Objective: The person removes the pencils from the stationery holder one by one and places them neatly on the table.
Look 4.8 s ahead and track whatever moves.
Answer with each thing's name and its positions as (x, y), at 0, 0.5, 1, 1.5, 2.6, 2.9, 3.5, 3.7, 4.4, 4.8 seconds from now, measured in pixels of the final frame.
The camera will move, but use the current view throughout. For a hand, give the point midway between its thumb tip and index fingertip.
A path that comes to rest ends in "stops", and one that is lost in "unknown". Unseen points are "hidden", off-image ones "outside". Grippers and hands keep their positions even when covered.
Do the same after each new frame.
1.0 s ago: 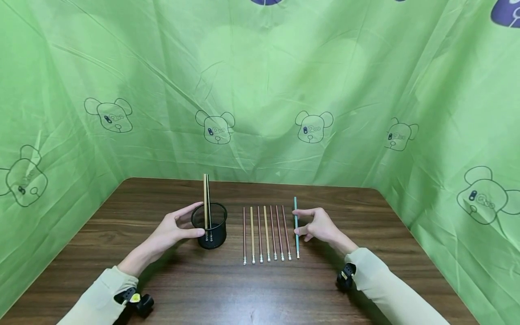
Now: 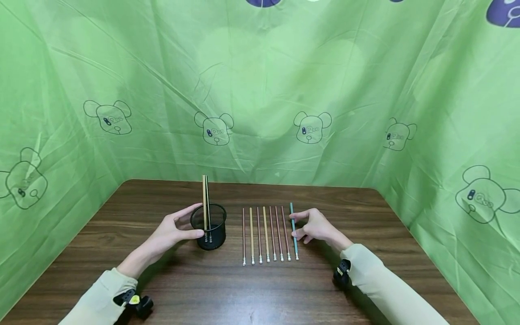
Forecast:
right hand: (290, 227) (289, 228) (288, 228) (288, 227) (287, 228) (287, 229) (288, 226) (286, 224) (254, 222) (230, 213)

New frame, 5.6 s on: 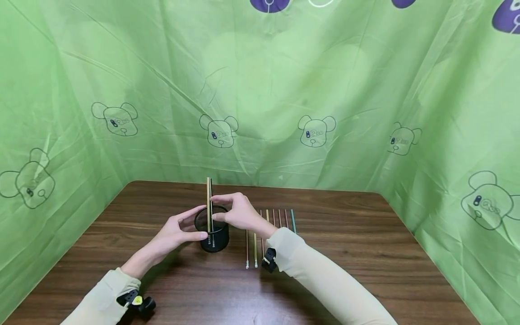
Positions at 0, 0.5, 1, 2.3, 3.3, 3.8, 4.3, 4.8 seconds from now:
black patterned pencil: (212, 210) (213, 212) (213, 212) (229, 189) (247, 189) (264, 200) (278, 210) (290, 218)
right hand: (208, 208) (207, 209) (207, 210) (223, 184) (243, 183) (260, 195) (274, 205) (287, 212)

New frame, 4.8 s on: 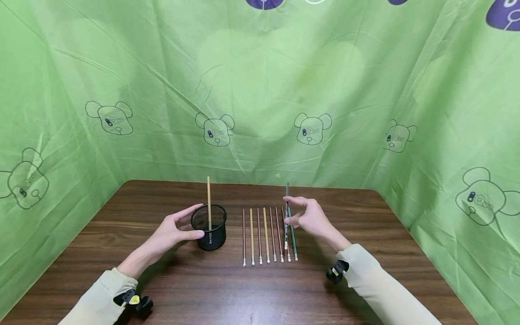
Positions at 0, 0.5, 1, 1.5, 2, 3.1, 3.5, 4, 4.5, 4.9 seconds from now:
black patterned pencil: (287, 216) (298, 224) (302, 230) (300, 232) (298, 232) (299, 234) (298, 235) (298, 235) (295, 222) (295, 222)
right hand: (283, 210) (296, 218) (299, 225) (296, 228) (295, 229) (296, 230) (296, 230) (297, 229) (293, 224) (276, 222)

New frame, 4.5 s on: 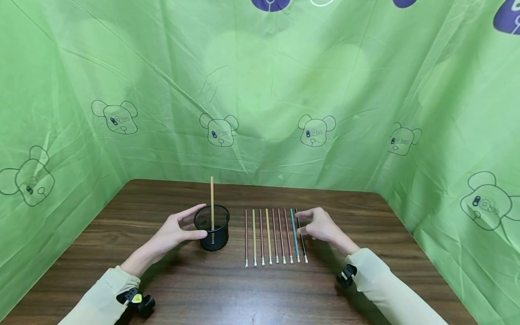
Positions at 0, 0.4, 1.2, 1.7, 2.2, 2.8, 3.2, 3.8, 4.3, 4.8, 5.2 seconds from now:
yellow pencil: (213, 209) (213, 209) (213, 209) (213, 209) (212, 209) (212, 210) (212, 210) (222, 197) (227, 192) (233, 186) (241, 190)
right hand: (295, 225) (279, 223) (240, 212) (220, 208) (207, 208) (206, 208) (206, 210) (215, 195) (221, 188) (228, 181) (235, 186)

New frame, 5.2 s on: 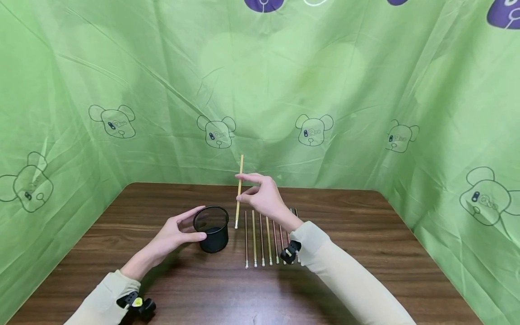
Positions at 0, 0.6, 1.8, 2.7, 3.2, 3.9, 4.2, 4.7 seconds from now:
yellow pencil: (239, 191) (261, 201) (303, 221) (308, 232) stops
right hand: (233, 187) (256, 197) (300, 214) (305, 229) stops

